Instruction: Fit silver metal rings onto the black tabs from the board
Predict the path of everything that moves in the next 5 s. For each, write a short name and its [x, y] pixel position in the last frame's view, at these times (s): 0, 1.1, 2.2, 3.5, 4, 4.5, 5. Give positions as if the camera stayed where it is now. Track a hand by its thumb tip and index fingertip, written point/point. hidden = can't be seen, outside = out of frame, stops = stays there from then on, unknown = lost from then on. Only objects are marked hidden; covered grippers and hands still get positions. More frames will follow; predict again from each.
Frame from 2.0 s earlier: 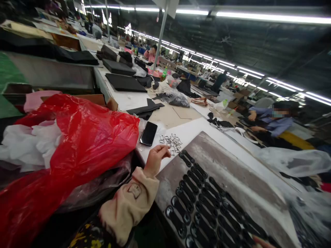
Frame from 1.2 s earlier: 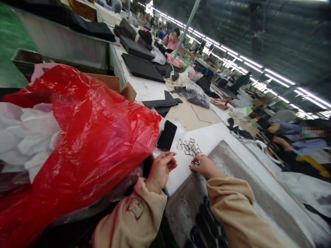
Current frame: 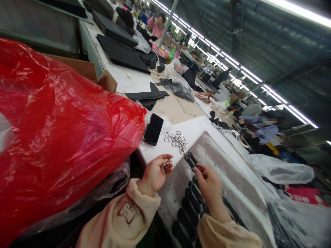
silver metal ring: [167, 165] hidden hidden outside outside outside outside
black round-ended tab: [193, 163] [198, 185] outside outside outside outside outside
left hand: [169, 161]/[172, 157] [176, 162]/[179, 162] unknown
right hand: [195, 169]/[195, 167] [204, 190]/[201, 189] outside outside outside outside outside

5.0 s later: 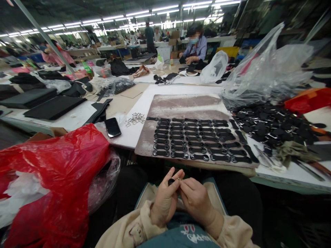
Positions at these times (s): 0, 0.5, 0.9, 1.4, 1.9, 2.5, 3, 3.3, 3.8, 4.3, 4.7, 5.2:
silver metal ring: [179, 183] [184, 184] [183, 189] [177, 186] [174, 189] [179, 193] [183, 196] hidden hidden hidden hidden hidden
black round-ended tab: [173, 183] [180, 181] [180, 189] [177, 186] [174, 188] [184, 183] [182, 185] [182, 181] [182, 178] [182, 176] stops
left hand: [178, 179]/[173, 168] [183, 189]/[180, 171] [182, 190]/[182, 181] [177, 184]/[173, 179] [177, 188]/[173, 179] [184, 193]/[180, 179] [183, 189]/[180, 181] [183, 186]/[179, 181] [184, 183]/[180, 175] [182, 180]/[179, 173] stops
right hand: [181, 187]/[176, 189] [188, 186]/[185, 170] [189, 190]/[180, 170] [183, 192]/[184, 162] [175, 196]/[186, 160] [181, 186]/[185, 162] [186, 188]/[186, 169] [186, 183]/[183, 177] [187, 179]/[183, 175] [188, 178]/[182, 173] [189, 178]/[182, 172] [188, 176]/[185, 176]

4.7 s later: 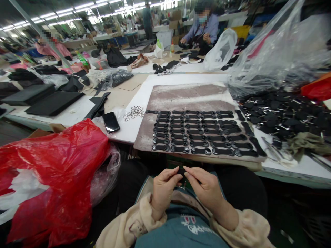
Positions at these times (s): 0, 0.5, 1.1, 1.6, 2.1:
black round-ended tab: [182, 171] [182, 171] [182, 173] [183, 180] [215, 191]
left hand: [182, 175]/[179, 168] [182, 174]/[181, 169] [183, 178]/[181, 169] [181, 183]/[179, 175] [214, 203]/[212, 183]
right hand: [188, 174]/[181, 168] [188, 172]/[184, 171] [187, 173]/[184, 173] [188, 187]/[185, 177] [220, 193]/[216, 197]

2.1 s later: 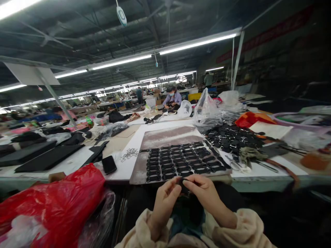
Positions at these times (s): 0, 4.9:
left hand: [182, 187]/[182, 179] [140, 153]/[141, 154]

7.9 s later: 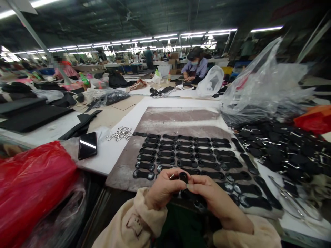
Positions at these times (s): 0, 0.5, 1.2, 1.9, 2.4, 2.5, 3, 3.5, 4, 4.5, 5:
silver metal ring: [173, 177] [177, 175] [180, 169] [179, 171] [188, 170] [191, 173] [191, 182] [188, 182] [186, 178] hidden hidden
black round-ended tab: [190, 189] [191, 182] [188, 173] [185, 173] [185, 172] [185, 173] [187, 179] [186, 182] [184, 177] [189, 173] [188, 173]
left hand: [190, 186]/[190, 180] [192, 177]/[191, 176] [178, 168]/[179, 161] [180, 170]/[179, 162] [186, 173]/[189, 167] [190, 176]/[192, 169] [189, 185]/[190, 173] [190, 184]/[187, 177] [188, 177]/[182, 168] [191, 181]/[187, 167] [190, 178]/[186, 169]
right hand: [187, 187]/[190, 193] [189, 184]/[184, 181] [193, 179]/[188, 174] [190, 179]/[185, 176] [194, 178]/[187, 174] [194, 178]/[187, 176] [191, 184]/[199, 159] [190, 185]/[198, 156] [182, 195]/[194, 157] [194, 178]/[202, 156] [194, 175]/[199, 156]

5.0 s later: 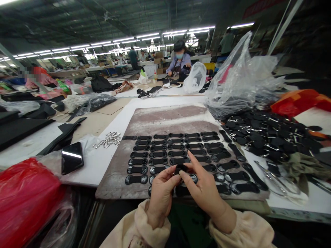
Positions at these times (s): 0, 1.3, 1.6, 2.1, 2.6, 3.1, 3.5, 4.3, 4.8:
black round-ended tab: [181, 170] [185, 178] [181, 173] [177, 168] [178, 171] stops
left hand: [181, 175]/[177, 167] [186, 182]/[180, 172] [181, 175]/[177, 167] [176, 172]/[173, 165] [180, 174]/[176, 167] [177, 173]/[175, 173] [172, 172]/[172, 171] [181, 175]/[184, 177] [180, 177]/[181, 186]
right hand: [184, 172]/[188, 152] [186, 167]/[186, 177] [187, 168]/[183, 165] [181, 174]/[179, 166] [184, 173]/[179, 167] [184, 172]/[179, 171] [180, 176]/[177, 167] [183, 170]/[182, 168] [183, 172]/[181, 170]

